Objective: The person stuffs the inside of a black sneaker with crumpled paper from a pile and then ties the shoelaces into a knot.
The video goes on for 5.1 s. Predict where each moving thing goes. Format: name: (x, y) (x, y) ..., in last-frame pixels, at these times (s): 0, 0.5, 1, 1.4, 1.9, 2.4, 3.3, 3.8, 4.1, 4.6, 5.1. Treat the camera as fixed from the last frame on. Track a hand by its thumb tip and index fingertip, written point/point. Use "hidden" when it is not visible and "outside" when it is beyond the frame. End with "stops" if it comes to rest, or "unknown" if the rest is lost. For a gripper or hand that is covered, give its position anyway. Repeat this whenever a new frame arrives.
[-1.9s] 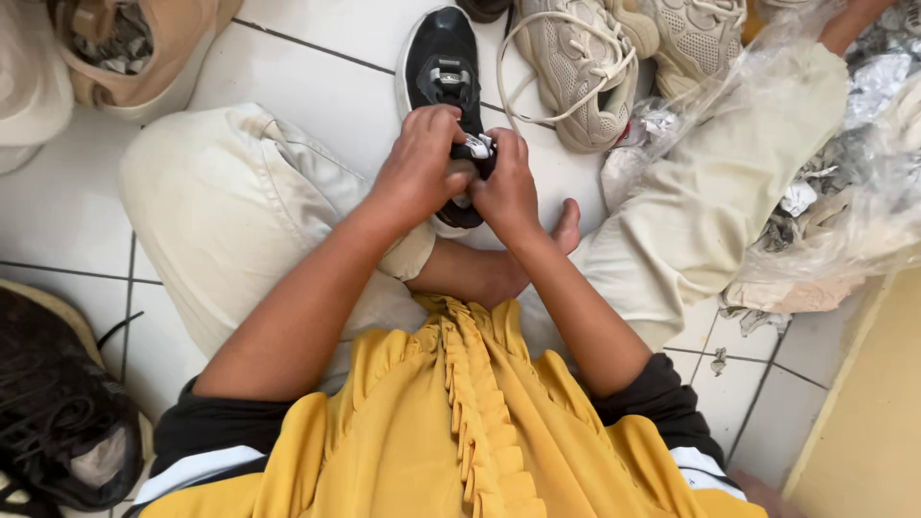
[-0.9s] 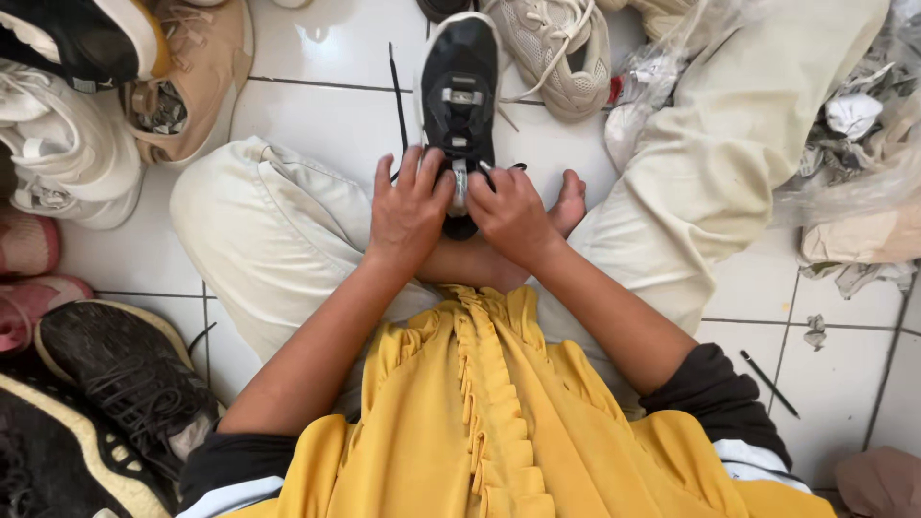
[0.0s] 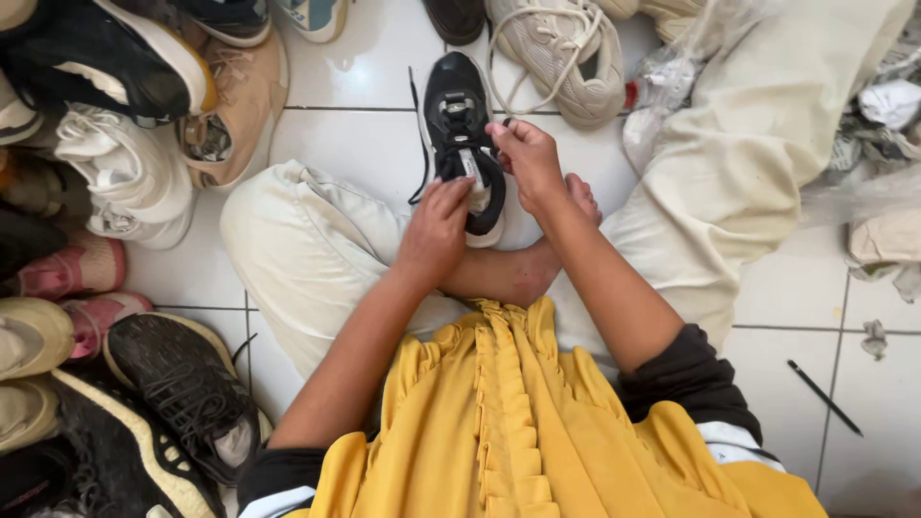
black sneaker with white sole: (462, 144) (461, 139) (474, 140) (477, 139) (465, 136) (483, 144) (493, 151) stops
black shoelace: (466, 141) (459, 140) (480, 195) (486, 189) (476, 138) (491, 178) (533, 108) (586, 109) (561, 106) (513, 153) (514, 146)
left hand: (462, 210)/(472, 189) (413, 150)/(421, 138) (400, 190)/(406, 188) (398, 183)/(400, 182) (382, 136)/(401, 134) (411, 127)/(428, 124) (485, 126)/(490, 79) (510, 140)/(498, 144) (434, 136)/(442, 150) (376, 178)/(369, 196) (476, 169)/(473, 161)
right hand: (494, 125)/(488, 130) (499, 148)/(485, 151) (560, 176)/(550, 181) (567, 168)/(557, 173) (533, 144)/(522, 160) (544, 126)/(535, 129) (503, 124)/(503, 118) (531, 122)/(527, 127) (570, 99)/(581, 103) (626, 135)/(620, 143) (520, 156)/(523, 150)

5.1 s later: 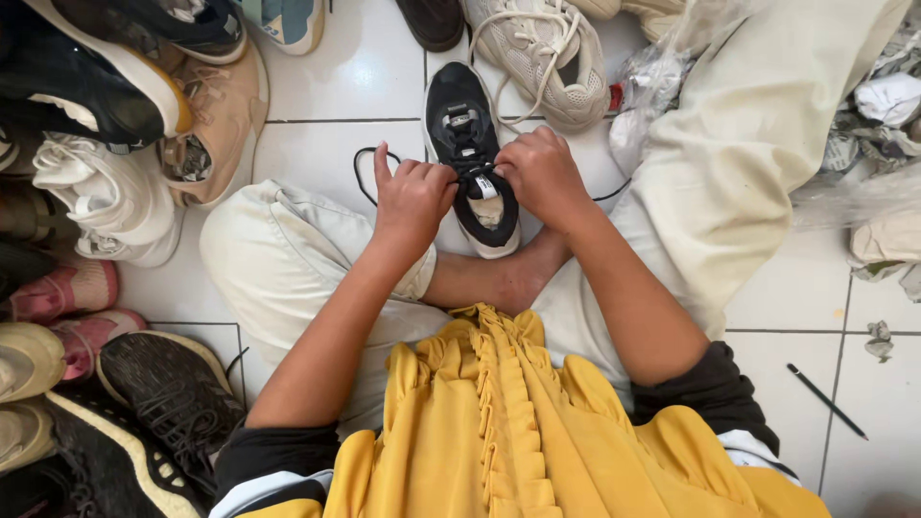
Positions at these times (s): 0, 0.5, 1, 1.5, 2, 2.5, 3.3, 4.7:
black shoelace: (473, 170) (472, 172) (475, 175) (475, 178) (467, 163) (478, 150) (477, 148) (475, 165)
left hand: (453, 184)/(449, 177) (438, 181)/(428, 182) (434, 184)/(427, 186) (430, 209)/(425, 204) (402, 143)/(418, 133) (462, 143)/(467, 115) (471, 138)/(468, 117) (475, 172)/(458, 184)
right hand: (498, 169)/(500, 163) (506, 167)/(516, 170) (510, 171)/(517, 172) (515, 175)/(523, 183) (537, 133)/(529, 132) (492, 157)/(499, 137) (464, 147)/(476, 122) (486, 173)/(480, 167)

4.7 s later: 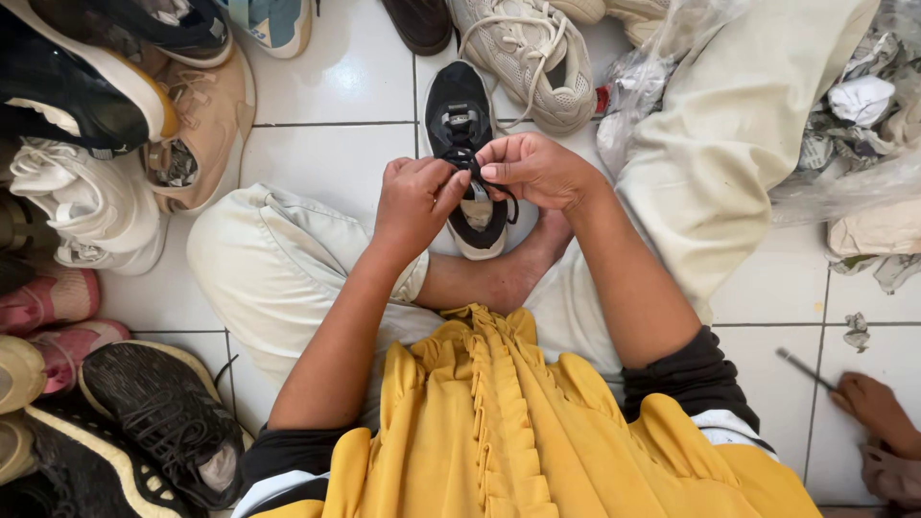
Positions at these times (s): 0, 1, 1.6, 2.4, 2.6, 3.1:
left hand: (469, 174)/(452, 187) (438, 188)/(426, 179) (396, 181)/(400, 182) (398, 181)/(403, 184) (377, 171)/(384, 173) (364, 169)/(376, 167)
right hand: (480, 175)/(474, 170) (505, 167)/(506, 161) (546, 136)/(543, 138) (548, 136)/(549, 140) (547, 140)/(547, 145) (554, 136)/(550, 137)

